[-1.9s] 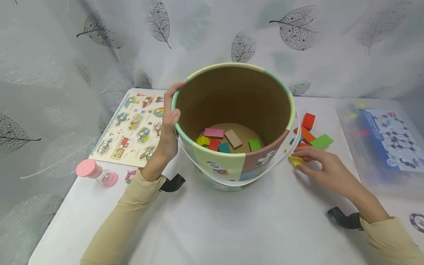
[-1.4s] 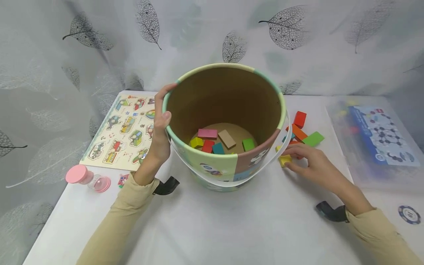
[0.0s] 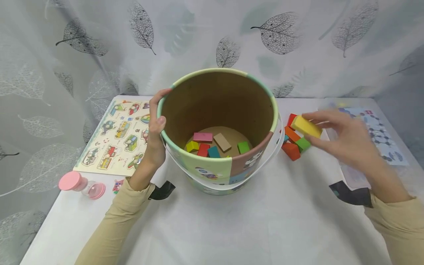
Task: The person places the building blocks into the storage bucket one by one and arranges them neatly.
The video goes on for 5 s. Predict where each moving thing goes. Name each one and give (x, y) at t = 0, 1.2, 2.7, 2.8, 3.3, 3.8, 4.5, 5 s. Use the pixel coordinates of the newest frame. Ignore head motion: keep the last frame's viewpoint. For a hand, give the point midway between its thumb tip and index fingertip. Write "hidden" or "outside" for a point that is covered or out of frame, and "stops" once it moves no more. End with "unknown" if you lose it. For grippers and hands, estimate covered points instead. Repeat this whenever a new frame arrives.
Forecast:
yellow rectangular block: (307, 127) (243, 94) (227, 151) stops
small teal block: (286, 138) (286, 138) (278, 143) (278, 143) (299, 85) (253, 96) hidden hidden
right hand: (306, 129) (245, 98) (280, 144) (282, 142) (297, 88) (258, 94) (295, 122) (292, 151)

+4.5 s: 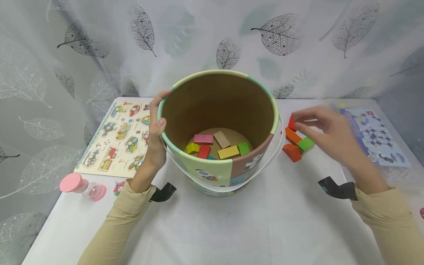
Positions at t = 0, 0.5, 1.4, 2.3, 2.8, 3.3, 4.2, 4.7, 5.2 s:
thick orange block: (291, 152) (292, 151) (295, 136) (212, 154) stops
green rectangular block: (305, 144) (305, 144) (305, 144) (305, 144) (305, 144) (307, 146) (314, 109) (252, 90) (227, 137)
right hand: (295, 123) (292, 152) (298, 137) (268, 94) (303, 126) (307, 149) (316, 113) (258, 87) (285, 89)

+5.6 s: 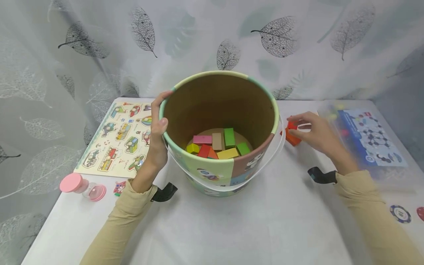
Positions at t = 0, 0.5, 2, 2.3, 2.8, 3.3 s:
right hand: (290, 126) (289, 136) (270, 77) (288, 90) (291, 123) (295, 114)

